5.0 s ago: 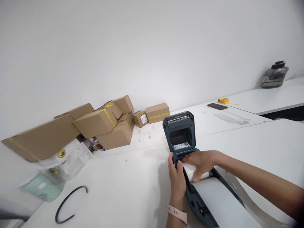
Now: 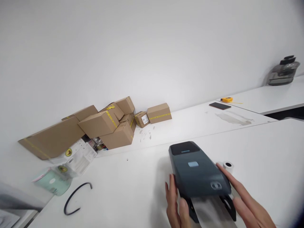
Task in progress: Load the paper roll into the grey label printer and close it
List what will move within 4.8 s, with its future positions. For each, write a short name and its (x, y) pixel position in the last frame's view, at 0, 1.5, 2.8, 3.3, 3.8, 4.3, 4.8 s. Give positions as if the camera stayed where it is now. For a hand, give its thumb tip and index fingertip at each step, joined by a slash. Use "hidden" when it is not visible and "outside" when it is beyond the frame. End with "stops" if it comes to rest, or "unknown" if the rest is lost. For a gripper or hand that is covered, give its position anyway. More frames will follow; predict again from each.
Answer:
grey label printer: (197, 177) (189, 167) stops
large white paper roll: hidden (190, 169) (210, 143) stops
small white paper roll with black core: (228, 168) (228, 168) (228, 168) (210, 161) (191, 171) (192, 173) (192, 173)
left hand: (176, 193)/(171, 177) (175, 160)/(168, 151) (176, 160)/(169, 152) (176, 160)/(169, 153) (179, 161)/(171, 152) (184, 181)/(183, 163) (205, 204)/(216, 213)
right hand: (228, 190)/(219, 166) (194, 182)/(178, 164) (232, 163)/(222, 155) (219, 166)/(207, 157) (192, 172)/(191, 171) (194, 170)/(195, 172) (195, 177)/(192, 174)

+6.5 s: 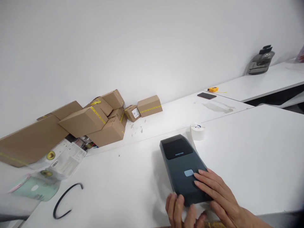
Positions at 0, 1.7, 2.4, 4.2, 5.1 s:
grey label printer: (184, 170) (189, 172) (181, 158) stops
large white paper roll: (198, 132) (198, 132) (198, 132) (198, 132) (178, 157)
left hand: (193, 210)/(192, 203) (164, 192)/(163, 177) (168, 149)/(160, 143) (166, 152)/(162, 145) (164, 153)/(161, 147)
right hand: (210, 201)/(196, 183) (208, 183)/(194, 170) (175, 111)/(173, 104) (217, 140)/(211, 132) (188, 166)/(172, 155)

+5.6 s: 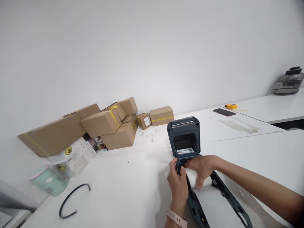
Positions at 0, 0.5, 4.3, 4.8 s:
grey label printer: (196, 174) (198, 174) (209, 191) (210, 190)
left hand: (180, 167)/(178, 159) (182, 168)/(184, 164) unknown
right hand: (201, 191)/(188, 174) (197, 127)/(196, 132) (227, 211)/(211, 194) (254, 214)/(236, 185)

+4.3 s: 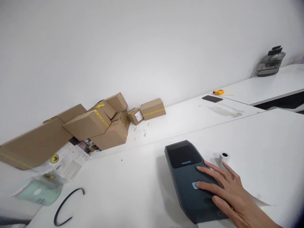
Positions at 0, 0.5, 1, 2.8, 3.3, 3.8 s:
grey label printer: (193, 181) (194, 179) (195, 178) (184, 164) (183, 163) (184, 161)
large white paper roll: hidden hidden hidden (183, 165) (187, 168) (207, 133)
right hand: (209, 196)/(196, 183) (232, 196)/(218, 171) (232, 195)/(214, 166) (188, 178)/(170, 161) (203, 179)/(179, 163) (209, 129)/(201, 122)

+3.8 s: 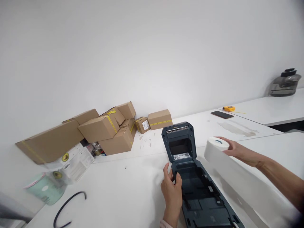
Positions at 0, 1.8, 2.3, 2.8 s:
large white paper roll: (217, 149) (212, 158) stops
right hand: (220, 146)/(211, 138) (192, 187)/(193, 188) (191, 181)/(192, 186) (185, 184)/(182, 178)

